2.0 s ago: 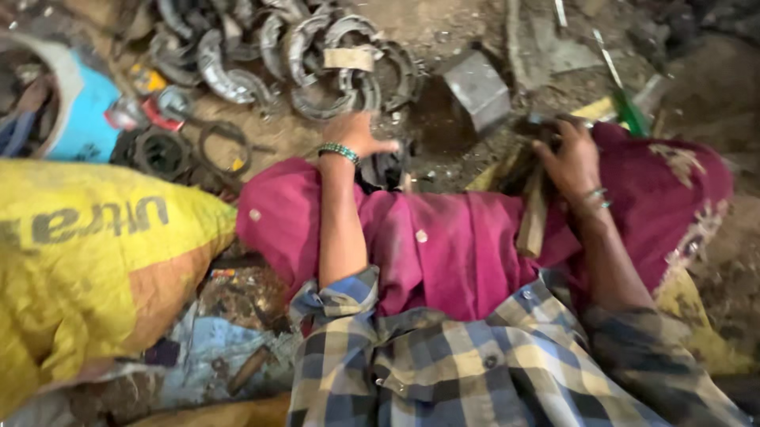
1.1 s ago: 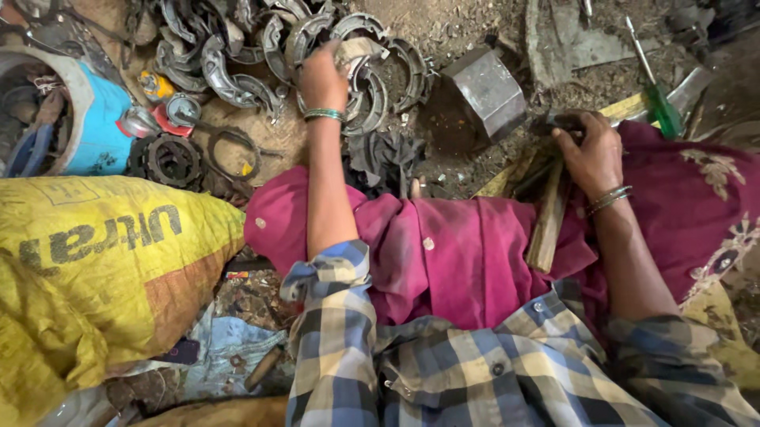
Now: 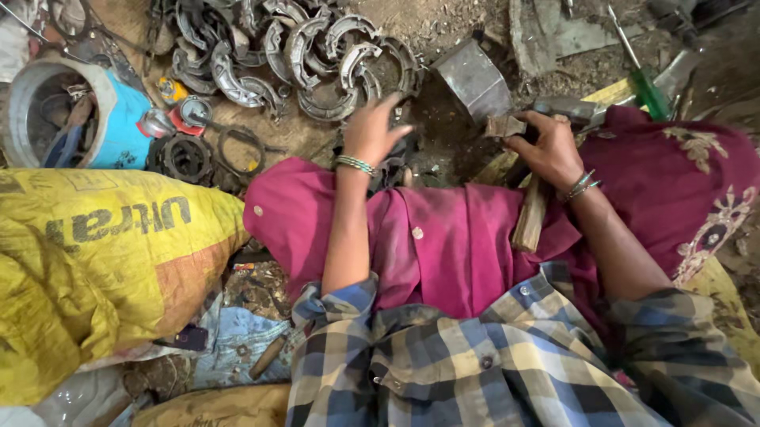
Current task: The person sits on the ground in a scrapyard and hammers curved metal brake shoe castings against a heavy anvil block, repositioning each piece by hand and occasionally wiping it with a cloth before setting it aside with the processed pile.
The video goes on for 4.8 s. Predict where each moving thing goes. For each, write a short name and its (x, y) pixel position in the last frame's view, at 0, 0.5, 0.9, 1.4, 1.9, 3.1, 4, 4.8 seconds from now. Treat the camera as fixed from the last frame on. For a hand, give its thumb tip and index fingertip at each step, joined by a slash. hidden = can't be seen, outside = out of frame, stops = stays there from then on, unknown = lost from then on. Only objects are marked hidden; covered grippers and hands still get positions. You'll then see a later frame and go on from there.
wooden-handled hammer: (534, 196) (534, 196) (534, 196) (534, 196) (534, 196) (534, 196) (534, 196) (537, 178)
dark grey rag: (392, 166) (388, 143) (450, 146) (460, 160) (445, 165) (473, 161) (442, 143) (447, 143)
curved brake shoe with tan lining: (505, 125) (499, 129) (493, 153) (497, 153) (504, 160) (506, 145) (431, 118) (440, 109)
left hand: (407, 128)/(396, 94) (376, 125)/(371, 111) (441, 157)/(440, 123) (451, 163)/(452, 154) (401, 133)/(406, 111) (480, 176)/(468, 114) (440, 131)/(424, 111) (450, 128)/(426, 96)
right hand: (509, 140)/(517, 118) (509, 145)/(513, 120) (492, 164)/(487, 142) (495, 165)/(492, 144) (508, 172)/(500, 154) (503, 157)/(503, 142) (525, 130)/(532, 109) (536, 156)/(532, 156)

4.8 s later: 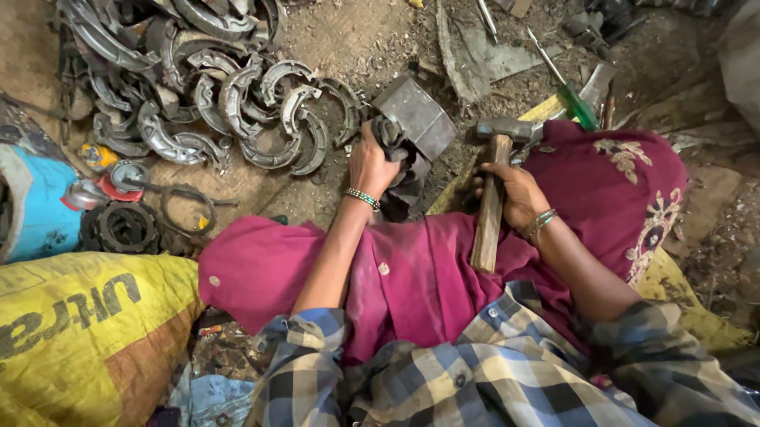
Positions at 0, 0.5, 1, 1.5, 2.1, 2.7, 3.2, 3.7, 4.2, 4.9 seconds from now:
wooden-handled hammer: (492, 192) (492, 195) (494, 192) (492, 192) (496, 183) (496, 183) (496, 183) (498, 187) (507, 187) (459, 147)
dark grey rag: (401, 166) (372, 156) (401, 149) (394, 154) (418, 163) (417, 169) (414, 175) (408, 154) (411, 153) (435, 148)
curved brake shoe with tan lining: (389, 133) (393, 131) (396, 129) (404, 130) (415, 131) (415, 140) (413, 140) (403, 121) (403, 122) hidden
left hand: (402, 151)/(373, 123) (373, 147)/(346, 123) (407, 144)/(379, 113) (396, 149)/(370, 115) (426, 166)/(404, 109) (427, 167)/(406, 135) (426, 164)/(410, 136) (409, 138)/(388, 119) (415, 144)/(387, 120) (432, 148)/(404, 126)
right hand: (487, 167)/(484, 168) (488, 169)/(482, 172) (495, 156)/(487, 161) (493, 161)/(519, 133) (438, 149)/(441, 133) (426, 154)/(430, 145) (426, 163)/(432, 141) (506, 158)/(512, 155) (492, 154)/(496, 160) (450, 168)/(476, 151)

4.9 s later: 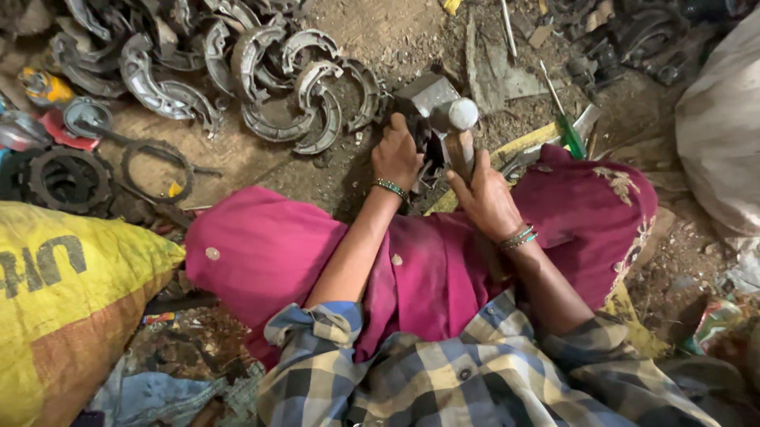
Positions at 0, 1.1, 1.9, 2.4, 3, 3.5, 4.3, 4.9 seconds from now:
wooden-handled hammer: (465, 154) (500, 144) (541, 117) (489, 136) (702, 130) (731, 127) (745, 144) (744, 115)
dark grey rag: (425, 154) (422, 133) (428, 138) (433, 138) (430, 150) stops
left hand: (421, 154)/(400, 128) (424, 135)/(400, 105) (431, 136)/(408, 111) (429, 135)/(408, 114) (433, 140)/(409, 122) (422, 131)/(408, 120) (431, 139)/(406, 121) (426, 137)/(407, 120)
right hand: (448, 174)/(473, 162) (480, 139)/(497, 129) (537, 113)/(553, 105) (491, 138)/(512, 134) (656, 135)/(649, 122) (723, 118)/(700, 115) outside (713, 122)/(692, 116)

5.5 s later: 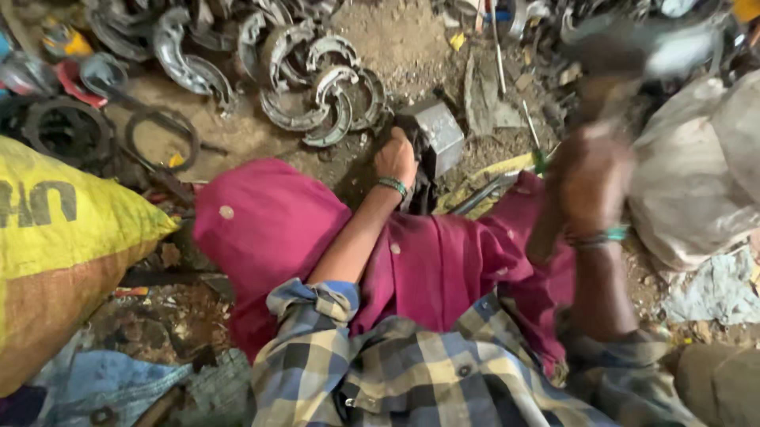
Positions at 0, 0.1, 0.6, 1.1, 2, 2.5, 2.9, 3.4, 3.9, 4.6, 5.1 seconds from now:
wooden-handled hammer: (594, 125) (681, 148) (509, 156) (648, 161) (495, 170) (669, 172) (588, 139) (480, 174) (681, 158) (503, 189) (502, 190)
dark grey rag: (418, 166) (418, 166) (421, 165) (423, 175) (414, 164) (418, 170) (418, 171) (415, 178) (409, 173) (373, 151) (376, 119)
left hand: (413, 151)/(399, 133) (408, 147)/(398, 136) (399, 120)/(397, 127) (405, 146)/(402, 144) (399, 144)/(392, 138) (414, 160)/(398, 144) (416, 160)/(400, 143) (399, 141)/(393, 140) (405, 165)/(387, 141) (360, 138)/(347, 100) (364, 133)/(352, 93)
right hand: (577, 141)/(573, 145) (663, 145)/(647, 143) (502, 150)/(507, 159) (580, 171)/(580, 165) (487, 168)/(488, 160) (673, 159)/(665, 146) (579, 154)/(573, 145) (478, 179)/(482, 173) (723, 145)/(679, 125) (480, 196)/(481, 192) (448, 209)/(450, 204)

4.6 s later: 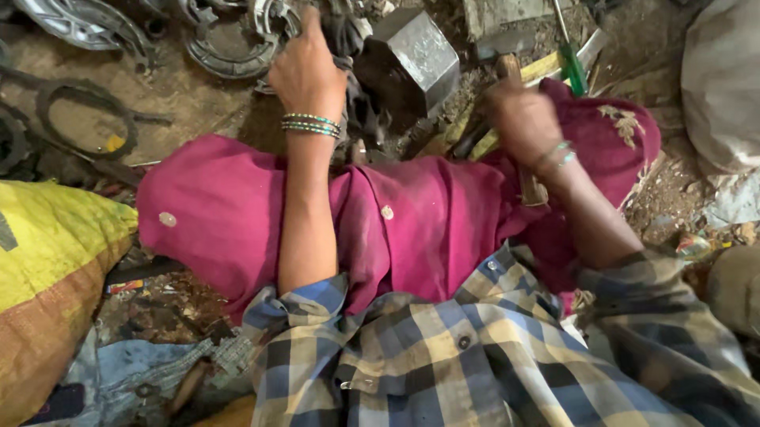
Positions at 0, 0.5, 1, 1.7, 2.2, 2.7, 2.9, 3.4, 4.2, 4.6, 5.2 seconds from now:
dark grey rag: (354, 77) (337, 36) (340, 53) (387, 125) (373, 122) (341, 108) (333, 116) (414, 138) (413, 145) (436, 139) (436, 139)
hexagonal steel anvil block: (410, 64) (410, 64) (410, 64) (410, 64) (410, 64) (410, 64) (410, 64) (410, 64) (410, 64) (409, 45) (428, 35)
curved brake shoe with tan lining: hidden hidden hidden (415, 67) (449, 66) hidden hidden hidden hidden hidden hidden
left hand: (336, 62)/(308, 12) (338, 55)/(311, 1) (348, 50)/(327, 12) (415, 107)/(401, 30) (348, 103)/(342, 41) (316, 70)/(296, 23) (315, 86)/(285, 27) (420, 132)/(409, 102) (416, 108)/(387, 96) (441, 85)/(410, 70) (421, 90)/(411, 60)
right hand: (491, 110)/(493, 104) (455, 128)/(457, 122) outside (420, 89)/(430, 47) (474, 73)/(483, 56) outside (666, 49)/(707, 18) (384, 173)/(411, 93) (410, 100)/(429, 73) (386, 42)/outside (408, 38)/outside

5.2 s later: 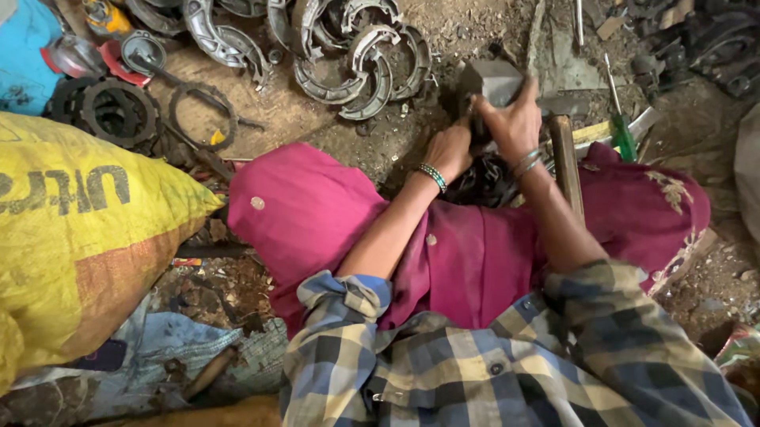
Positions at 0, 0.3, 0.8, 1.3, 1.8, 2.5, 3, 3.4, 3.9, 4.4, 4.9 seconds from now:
wooden-handled hammer: (565, 164) (565, 164) (565, 164) (565, 164) (565, 164) (565, 164) (565, 164) (565, 164) (565, 164) (565, 164) (543, 175)
dark grey rag: (484, 180) (484, 180) (484, 180) (467, 172) (455, 171) (472, 168) (469, 150) (439, 114) (458, 148) (449, 144) (446, 131)
curved metal brake shoe: hidden hidden hidden (429, 76) (471, 133) (524, 134) (531, 132) (490, 123) (484, 124) (463, 113) (446, 105)
left hand: (474, 141)/(469, 115) (499, 141)/(472, 125) (432, 90)/(438, 71) (428, 73)/(421, 73) (460, 123)/(465, 131) (453, 163)/(450, 146) (449, 160)/(442, 126) (438, 108)/(421, 54) (459, 162)/(453, 96) (440, 146)/(430, 108) (443, 125)/(427, 92)
right hand: (471, 94)/(523, 64) (467, 94)/(508, 46) (471, 110)/(510, 53) (473, 164)/(487, 134) (477, 154)/(494, 120) (522, 131)/(530, 135) (519, 137)/(535, 122) (488, 129)/(500, 113) (471, 129)/(486, 117) (494, 141)/(507, 119) (535, 164)/(540, 157)

